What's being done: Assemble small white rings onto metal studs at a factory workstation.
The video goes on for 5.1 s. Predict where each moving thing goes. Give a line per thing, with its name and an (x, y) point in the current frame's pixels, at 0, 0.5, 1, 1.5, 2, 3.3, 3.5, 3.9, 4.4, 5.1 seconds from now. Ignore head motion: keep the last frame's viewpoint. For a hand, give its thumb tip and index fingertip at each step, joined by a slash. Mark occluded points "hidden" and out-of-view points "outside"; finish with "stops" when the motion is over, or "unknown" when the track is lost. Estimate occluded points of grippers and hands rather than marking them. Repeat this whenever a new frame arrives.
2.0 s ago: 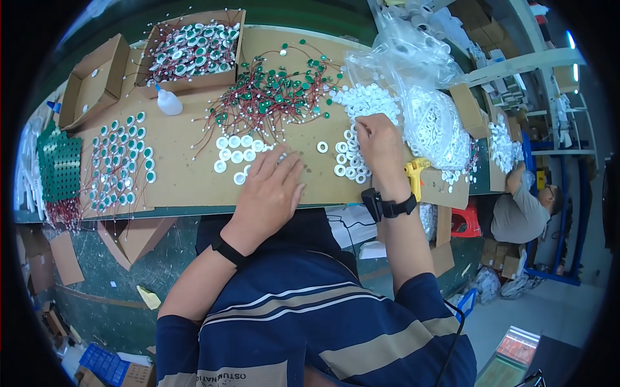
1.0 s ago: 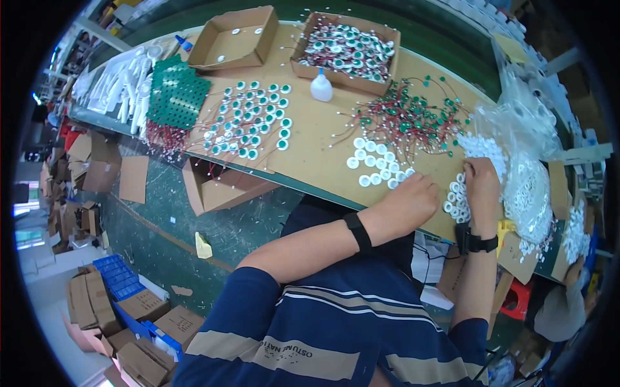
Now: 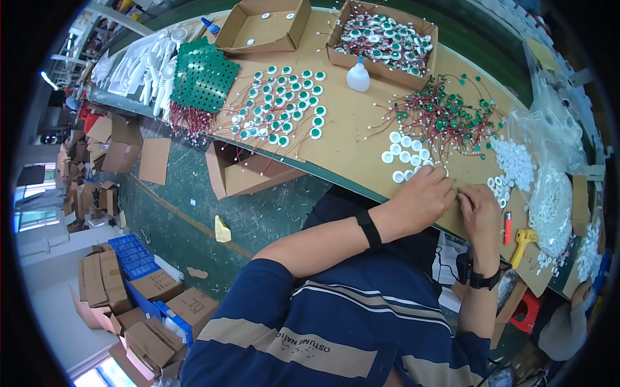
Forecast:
left hand: (444, 203)/(444, 198) (436, 206)/(441, 199) (427, 200)/(439, 191) (424, 198)/(444, 188) (425, 198)/(443, 183) (431, 202)/(447, 190) (429, 196)/(439, 188) (433, 197)/(448, 189) (436, 207)/(450, 197) (435, 206)/(449, 197)
right hand: (464, 195)/(465, 188) (458, 205)/(460, 200) (454, 211)/(455, 201) (446, 216)/(450, 206) (442, 204)/(445, 193) (458, 202)/(460, 194) (480, 203)/(483, 197) (471, 214)/(474, 207) (468, 214)/(473, 205) (464, 213)/(467, 201)

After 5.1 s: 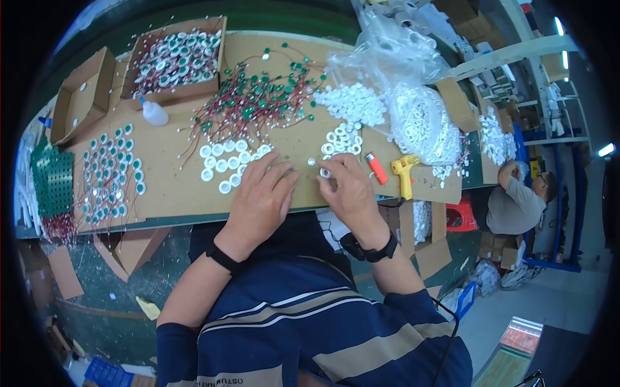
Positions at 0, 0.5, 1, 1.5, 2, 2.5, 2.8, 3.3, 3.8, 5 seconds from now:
small round cap: (311, 162) (309, 169) (308, 177) (302, 179) (299, 182) (295, 185) hidden hidden hidden hidden
white plastic ring: (325, 172) (298, 182) (299, 181) (298, 183) (298, 184) (296, 185) hidden hidden hidden hidden
white plastic ring: hidden hidden hidden hidden hidden hidden (328, 173) (300, 170) hidden hidden
left hand: (286, 191)/(294, 176) (287, 189)/(290, 173) (292, 192)/(294, 171) (287, 191)/(294, 173) (287, 191)/(293, 176) (287, 190)/(293, 174) (296, 199)/(301, 183) (284, 187)/(288, 165) (294, 193)/(300, 174) (292, 191)/(297, 172)
right hand: (320, 180)/(317, 168) (308, 173)/(307, 164) (309, 181)/(310, 171) (303, 186)/(305, 176) (300, 189)/(302, 179) (308, 185)/(305, 175) (340, 178)/(339, 167) (301, 185)/(298, 176) (340, 119)/(338, 106) (315, 167)/(315, 157)

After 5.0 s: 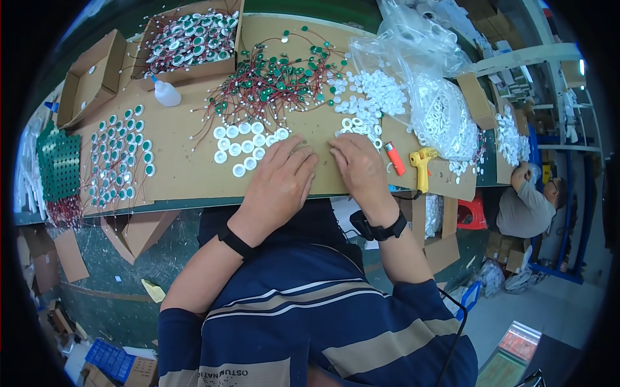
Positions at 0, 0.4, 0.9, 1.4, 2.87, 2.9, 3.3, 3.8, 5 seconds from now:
small round cap: hidden (331, 156) (330, 158) (315, 157) (308, 159) (308, 159) (307, 158) hidden hidden
white plastic ring: hidden hidden hidden hidden (348, 134) (348, 134) (348, 134) (346, 134) (320, 153)
left hand: (308, 177)/(315, 158) (308, 176)/(313, 159) (298, 173)/(303, 160) (295, 173)/(299, 163) (297, 173)/(300, 163) (297, 172)/(300, 163) (297, 171)/(299, 164) (308, 181)/(313, 162) (314, 182)/(321, 159)
right hand: (332, 153)/(333, 143) (331, 162)/(330, 149) (332, 163)/(333, 151) (314, 163)/(315, 151) (313, 164)/(310, 154) (314, 164)/(310, 154) (314, 165)/(311, 156) (348, 143)/(348, 131) (342, 133)/(340, 126)

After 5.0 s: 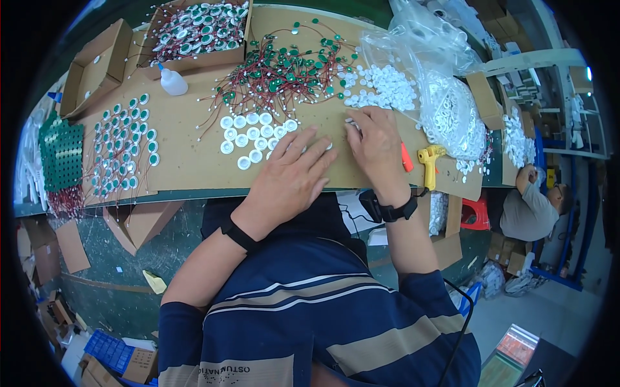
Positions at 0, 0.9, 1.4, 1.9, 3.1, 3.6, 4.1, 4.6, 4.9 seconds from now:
white plastic ring: (328, 145) (318, 147) (318, 148) (316, 150) (315, 155) (312, 155) (312, 153) hidden hidden
small round cap: (350, 121) (334, 141) (324, 147) (318, 150) (315, 155) (312, 155) (311, 153) hidden hidden
white plastic ring: hidden hidden hidden hidden (357, 127) (357, 127) (357, 127) (341, 130) (327, 137)
left hand: (321, 175)/(329, 152) (307, 163)/(311, 140) (307, 164)/(310, 141) (308, 164)/(309, 145) (306, 162)/(306, 150) (305, 161)/(304, 150) (306, 162)/(309, 145) (306, 163)/(309, 139) (316, 173)/(325, 143)
right hand: (351, 126)/(349, 119) (335, 147)/(334, 135) (326, 152)/(325, 141) (323, 155)/(320, 144) (322, 157)/(316, 147) (321, 157)/(313, 148) (321, 154)/(318, 145) (341, 139)/(339, 130) (346, 114)/(345, 103)

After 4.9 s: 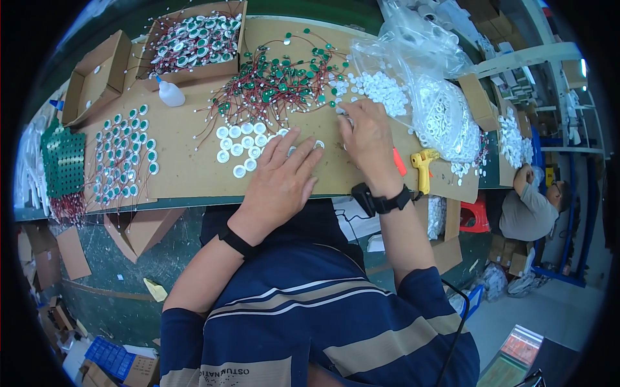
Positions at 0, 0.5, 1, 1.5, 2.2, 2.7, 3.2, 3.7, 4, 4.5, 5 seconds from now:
small round cap: (340, 110) (336, 127) (332, 145) (328, 146) (317, 150) hidden hidden hidden hidden hidden hidden
white plastic ring: hidden hidden hidden hidden hidden hidden (328, 136) (318, 146) stops
right hand: (338, 122)/(337, 111) (336, 133)/(336, 124) (334, 152)/(330, 139) (332, 151)/(328, 142) (324, 153)/(319, 145) (324, 159)/(317, 147) (337, 143)/(332, 131) (340, 119)/(336, 108) (334, 136)/(331, 127) (335, 143)/(329, 134) (332, 145)/(331, 135)

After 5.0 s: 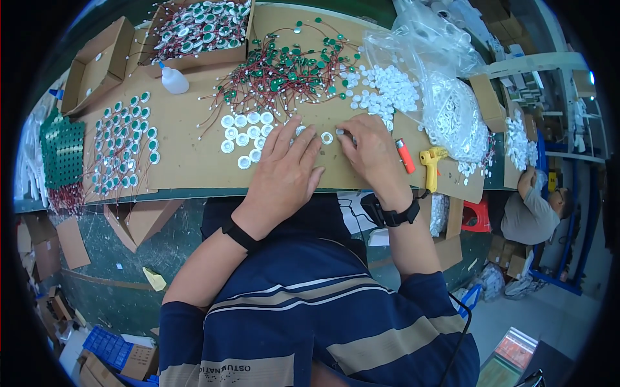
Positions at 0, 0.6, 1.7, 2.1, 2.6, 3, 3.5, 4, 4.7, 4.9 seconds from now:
small round cap: (340, 132) (325, 141) hidden hidden hidden hidden hidden hidden hidden hidden
white plastic ring: hidden hidden (340, 140) (328, 145) (328, 145) (328, 145) (327, 145) (328, 145) (326, 146) hidden
small round cap: hidden hidden hidden hidden (348, 115) (349, 121) (334, 142) (329, 145) (326, 146) hidden
right hand: (341, 138)/(339, 127) (331, 146)/(327, 136) (343, 148)/(342, 141) (356, 121)/(355, 112) (352, 120)/(351, 113) (351, 125)/(351, 115) (338, 147)/(338, 135) (333, 152)/(332, 142) (333, 150)/(332, 144) (330, 149)/(327, 142)

